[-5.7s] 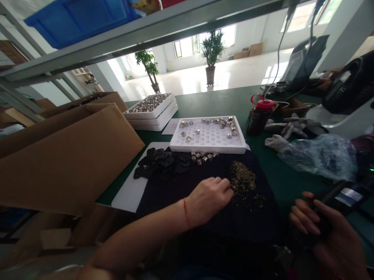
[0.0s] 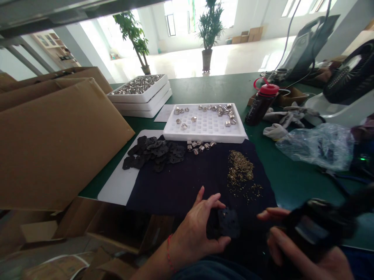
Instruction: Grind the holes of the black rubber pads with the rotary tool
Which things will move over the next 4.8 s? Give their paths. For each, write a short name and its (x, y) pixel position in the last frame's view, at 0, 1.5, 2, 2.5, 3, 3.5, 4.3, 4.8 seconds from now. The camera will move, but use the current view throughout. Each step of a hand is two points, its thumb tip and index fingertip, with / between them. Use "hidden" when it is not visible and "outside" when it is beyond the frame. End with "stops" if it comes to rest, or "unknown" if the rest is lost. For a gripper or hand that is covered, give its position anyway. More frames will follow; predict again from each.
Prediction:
black corded rotary tool: (309, 230) (318, 224) (308, 216) (305, 214) (286, 202) (341, 216) (343, 219) (301, 211)
left hand: (225, 237)/(222, 195) (226, 236)/(223, 196) (227, 237)/(223, 196) (227, 237)/(225, 198) (230, 238)/(227, 201) (227, 236)/(226, 202) stops
right hand: (277, 226)/(277, 212) (319, 204)/(333, 196) (292, 198)/(303, 191) (278, 196)/(293, 193) (233, 186)/(248, 194) (321, 193)/(349, 184) (318, 199)/(344, 193) (275, 195)/(289, 184)

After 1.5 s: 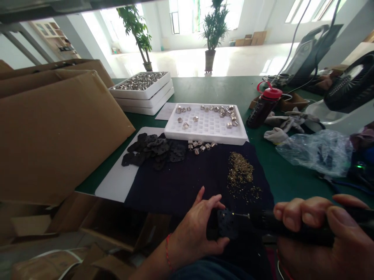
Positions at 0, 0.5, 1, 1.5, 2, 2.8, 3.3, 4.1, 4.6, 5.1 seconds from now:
black corded rotary tool: (318, 228) (310, 220) (307, 218) (290, 206) (342, 221) (343, 224) (303, 215) (295, 216) (288, 228) (346, 225)
left hand: (223, 237)/(223, 196) (224, 238)/(223, 197) (224, 238)/(225, 199) (228, 239)/(226, 202) (225, 237)/(226, 203) (225, 237)/(225, 204) (229, 239)/(226, 205) (230, 240)/(226, 206) (233, 242)/(226, 207) (226, 237)/(227, 206)
right hand: (320, 209)/(334, 201) (294, 202)/(305, 195) (281, 200)/(296, 197) (236, 188)/(250, 196) (323, 198)/(351, 190) (319, 203)/(345, 198) (277, 198)/(291, 188) (264, 196)/(281, 192) (233, 201)/(252, 207) (328, 207)/(357, 198)

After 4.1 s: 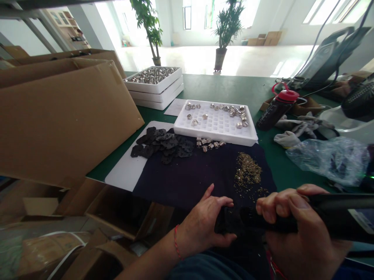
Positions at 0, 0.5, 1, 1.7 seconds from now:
black corded rotary tool: (313, 216) (305, 227) (364, 231) (371, 226)
left hand: (234, 236)/(234, 203) (237, 239)/(233, 205) (231, 233)/(234, 203) (228, 232)/(234, 202)
right hand: (280, 195)/(298, 193) (247, 198)/(266, 205) (346, 212)/outside (342, 200)/(362, 202)

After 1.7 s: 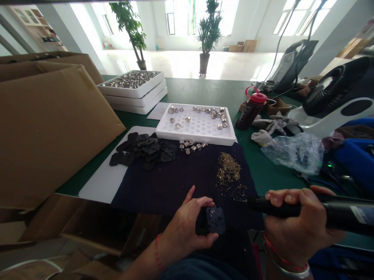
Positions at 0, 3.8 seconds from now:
black corded rotary tool: (318, 210) (309, 205)
left hand: (212, 232)/(214, 202) (187, 155)/(189, 153)
right hand: (297, 190)/(312, 190) (292, 188)/(294, 191)

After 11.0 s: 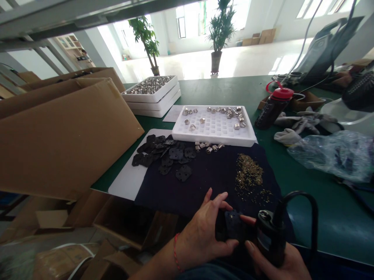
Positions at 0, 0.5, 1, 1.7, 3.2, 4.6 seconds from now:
black corded rotary tool: hidden hidden (320, 238) (345, 212) (320, 226) (345, 216)
left hand: (233, 242)/(229, 195) (233, 243)/(230, 195) (232, 241)/(231, 198) (230, 239)/(232, 199) (235, 243)/(232, 200) (234, 242)/(234, 204)

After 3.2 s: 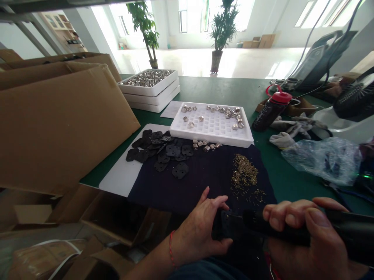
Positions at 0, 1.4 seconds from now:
black corded rotary tool: (316, 227) (339, 218)
right hand: (298, 209)/(313, 200) (309, 192)/(327, 192)

